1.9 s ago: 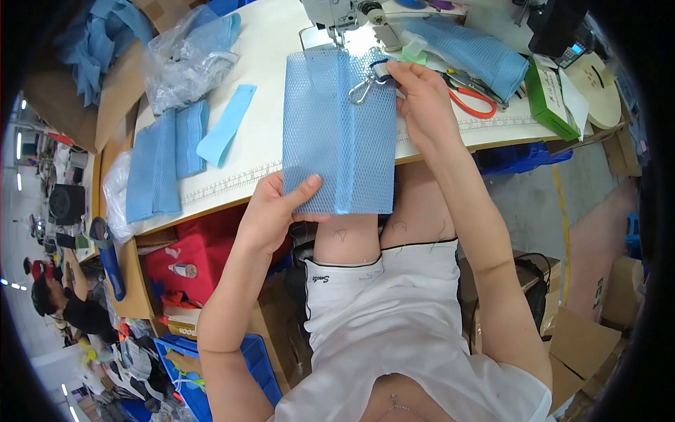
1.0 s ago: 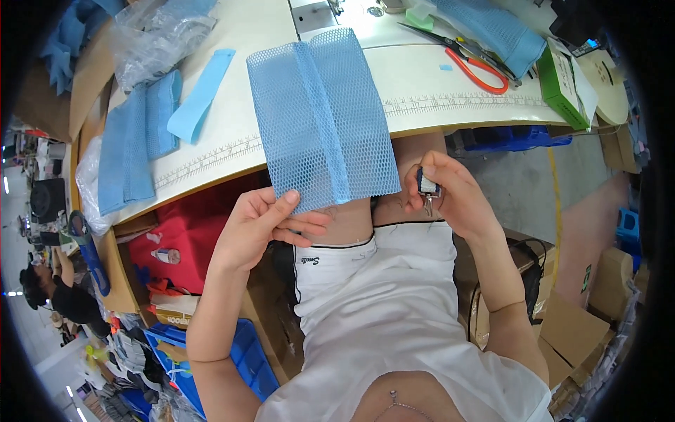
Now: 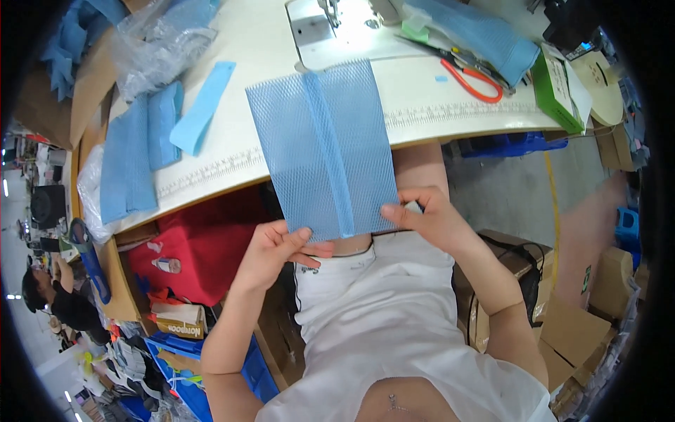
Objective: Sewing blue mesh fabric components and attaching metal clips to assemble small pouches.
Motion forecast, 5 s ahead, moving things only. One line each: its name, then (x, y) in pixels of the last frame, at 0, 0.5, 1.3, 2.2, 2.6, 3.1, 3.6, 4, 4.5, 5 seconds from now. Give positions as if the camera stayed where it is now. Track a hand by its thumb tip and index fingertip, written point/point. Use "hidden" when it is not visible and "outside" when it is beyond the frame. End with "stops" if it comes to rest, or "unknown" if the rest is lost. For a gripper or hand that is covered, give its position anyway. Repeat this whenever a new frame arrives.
blue mesh pouch with center seam: (326, 151) (337, 153) (340, 148) (333, 146) (329, 145) (330, 145) (330, 147) (330, 147) (329, 168) (327, 204)
metal clip with striped webbing loop: hidden hidden hidden (436, 189) (435, 188) (437, 188) (439, 188) (441, 188) (431, 212) (422, 206)
left hand: (306, 228)/(319, 228) (294, 221)/(311, 249) (303, 223)/(321, 241) (294, 221)/(307, 249) (300, 224)/(313, 241) (306, 228)/(318, 246) (303, 228)/(313, 245) (305, 226)/(317, 241) (315, 238)/(319, 234) (296, 194)/(298, 186)
right hand: (383, 210)/(380, 214) (397, 193)/(399, 209) (402, 184)/(408, 211) (404, 183)/(405, 205) (401, 184)/(406, 206) (405, 183)/(416, 205) (409, 177)/(415, 209) (402, 189)/(415, 204) (404, 217)/(406, 223) (396, 217)/(397, 210)

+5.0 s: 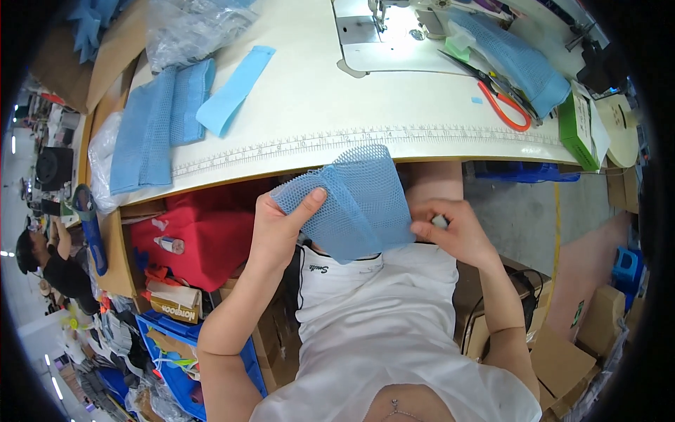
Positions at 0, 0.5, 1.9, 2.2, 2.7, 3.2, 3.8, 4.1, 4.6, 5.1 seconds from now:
blue mesh pouch with center seam: (350, 206) (361, 222) (358, 218) (355, 212) (312, 100) (333, 71) (329, 60) (329, 61) (329, 67) (319, 73)
metal clip with striped webbing loop: (440, 220) (443, 188) (445, 181) (448, 178) (412, 101) (413, 113) (426, 101) (433, 95) (445, 85) (431, 51)
left hand: (323, 191)/(324, 183) (341, 205)/(341, 195) (311, 187)/(322, 181) (304, 182)/(313, 167) (335, 40)/(325, 37) (350, 52)/(357, 46) (358, 70)/(387, 55) (354, 77)/(383, 66) (369, 72)/(366, 65) (375, 78)/(383, 68)
right hand: (415, 228)/(416, 220) (406, 190)/(405, 180) (407, 183)/(412, 185) (409, 176)/(416, 182) (394, 101)/(401, 106) (398, 102)/(406, 94) (397, 110)/(403, 81) (400, 116)/(399, 81) (429, 105)/(422, 49) (429, 44)/(411, 17)

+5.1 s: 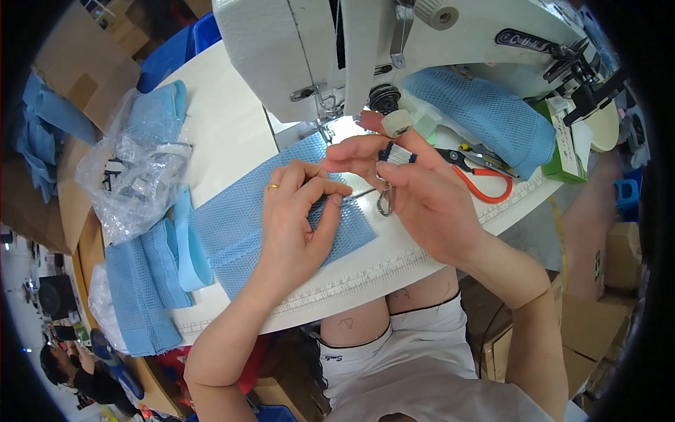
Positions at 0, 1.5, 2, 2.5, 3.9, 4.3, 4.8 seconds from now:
metal clip with striped webbing loop: (392, 173) (332, 194) (401, 171) (379, 182) (355, 179) (346, 162) (342, 185)
left hand: (337, 205)/(342, 192) (340, 203)/(332, 199) (328, 204)/(347, 186) (317, 204)/(318, 201) (322, 204)/(322, 199) unknown
right hand: (390, 169)/(360, 122) (359, 197)/(357, 186) (427, 166)/(430, 164) (408, 167)/(409, 169) (376, 169)/(385, 166) (362, 153)/(373, 153) (352, 174)/(364, 178)

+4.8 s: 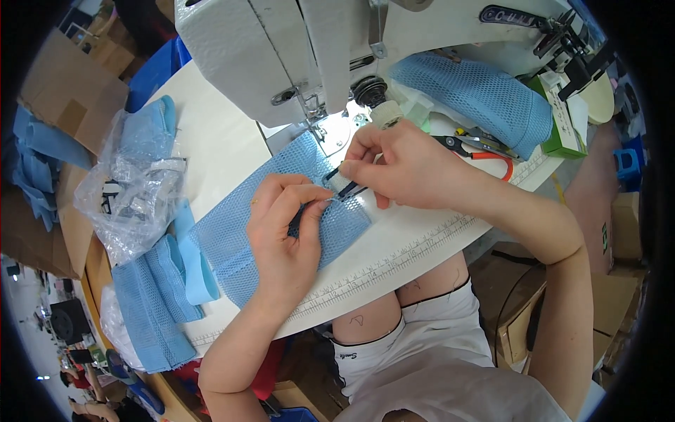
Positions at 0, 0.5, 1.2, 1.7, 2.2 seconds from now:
metal clip with striped webbing loop: (340, 184) (335, 189) (340, 197) (336, 189) (338, 192)
left hand: (316, 204)/(317, 198) (327, 205)/(327, 198) (330, 209)/(328, 205) (329, 209)/(334, 200) (329, 210)/(330, 204)
right hand: (348, 171)/(362, 174) (348, 186)/(358, 188) (368, 201)/(368, 197) (365, 208)/(354, 201) (364, 202)/(357, 182)

